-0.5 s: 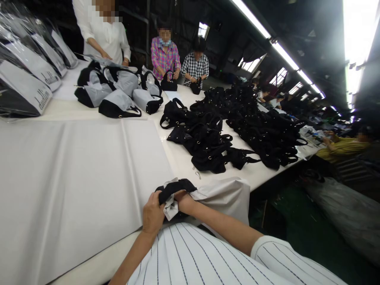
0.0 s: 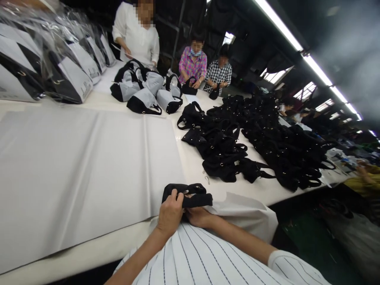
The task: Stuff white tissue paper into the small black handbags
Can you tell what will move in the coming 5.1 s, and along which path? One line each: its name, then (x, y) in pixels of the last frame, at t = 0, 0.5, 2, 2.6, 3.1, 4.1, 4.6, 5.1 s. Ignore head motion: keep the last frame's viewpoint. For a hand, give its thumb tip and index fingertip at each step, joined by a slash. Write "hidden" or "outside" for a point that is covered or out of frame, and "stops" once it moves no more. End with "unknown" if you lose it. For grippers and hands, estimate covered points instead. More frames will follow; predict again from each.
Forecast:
small black handbag: (185, 198) (184, 198) (189, 204) (183, 202) (180, 202) (193, 197) (194, 199) (195, 201)
white tissue paper sheet: (243, 214) (237, 204) (247, 217) (241, 211) (227, 191) (201, 156) (181, 179) (217, 163)
left hand: (179, 203)/(182, 198) (180, 200)/(184, 197) (197, 207)/(200, 209) (178, 184)/(179, 185) (174, 193)/(173, 196) (190, 178)/(189, 180) unknown

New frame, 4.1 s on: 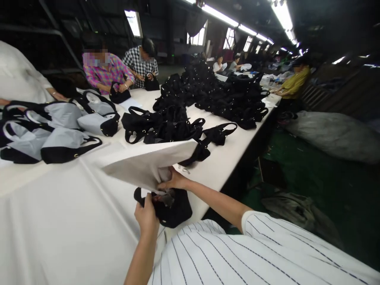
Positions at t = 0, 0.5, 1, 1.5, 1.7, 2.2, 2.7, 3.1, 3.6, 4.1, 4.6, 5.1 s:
small black handbag: (166, 206) (171, 205) (175, 204) (178, 204) (178, 219) (175, 214) (174, 207) (174, 213) (169, 209) (162, 206) (156, 205) (159, 215)
white tissue paper sheet: (151, 165) (136, 206) (169, 161) (178, 165) (164, 187) (166, 192) (167, 196) (169, 205) (166, 206) (169, 194) hidden hidden
right hand: (160, 187)/(164, 163) (170, 202)/(151, 183) (178, 170)/(177, 163) (189, 171)/(185, 167) (182, 187)/(180, 186) unknown

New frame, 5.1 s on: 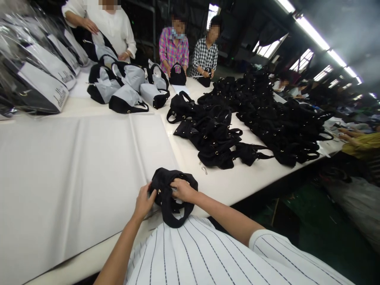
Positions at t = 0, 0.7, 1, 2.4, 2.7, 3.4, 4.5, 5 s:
small black handbag: (173, 195) (171, 189) (173, 184) (164, 209) (163, 211) (172, 200) (179, 203) (178, 205)
left hand: (156, 189)/(153, 183) (164, 190)/(159, 192) (164, 183)/(162, 186) (137, 206)/(140, 200) (140, 200)/(155, 196) (149, 195)/(149, 192) (180, 198)/(177, 182) (174, 188)/(180, 178)
right hand: (171, 193)/(169, 191) (170, 189)/(171, 185) (173, 189)/(170, 179) (173, 213)/(185, 206) (167, 217)/(174, 219) (186, 191)/(180, 190) (184, 201)/(183, 194) (187, 190)/(187, 183)

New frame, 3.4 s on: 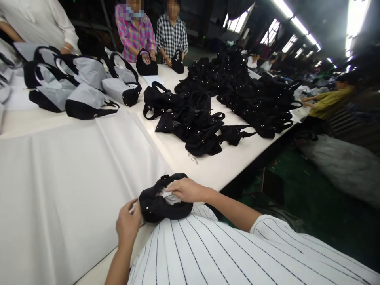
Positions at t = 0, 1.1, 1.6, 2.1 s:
small black handbag: (165, 199) (173, 200) (172, 202) (171, 194)
left hand: (139, 201)/(139, 199) (172, 195)/(166, 180) (165, 186)/(169, 175) (168, 187)/(164, 182)
right hand: (176, 187)/(170, 188) (177, 197)/(175, 190) (178, 185)/(177, 178) (175, 205)/(179, 196)

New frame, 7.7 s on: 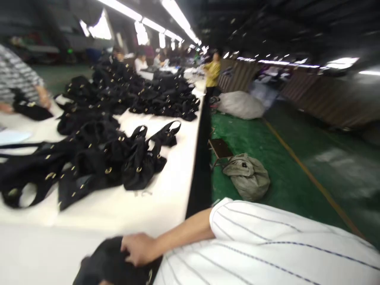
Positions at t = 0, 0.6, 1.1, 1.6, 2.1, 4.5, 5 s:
small black handbag: hidden (118, 269) (119, 264) (123, 253) (125, 251) (123, 261) outside

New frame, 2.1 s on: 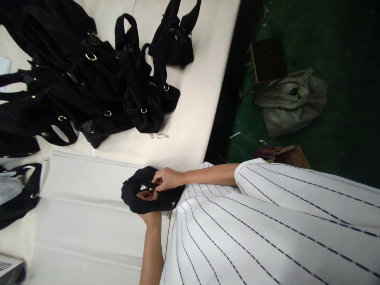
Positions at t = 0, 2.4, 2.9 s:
small black handbag: (150, 191) (151, 197) (141, 221)
left hand: (155, 189)/(151, 193) (130, 211)/(132, 200) (124, 233)/(130, 218)
right hand: (156, 190)/(154, 187) (142, 206)/(137, 195) (143, 221)/(124, 224)

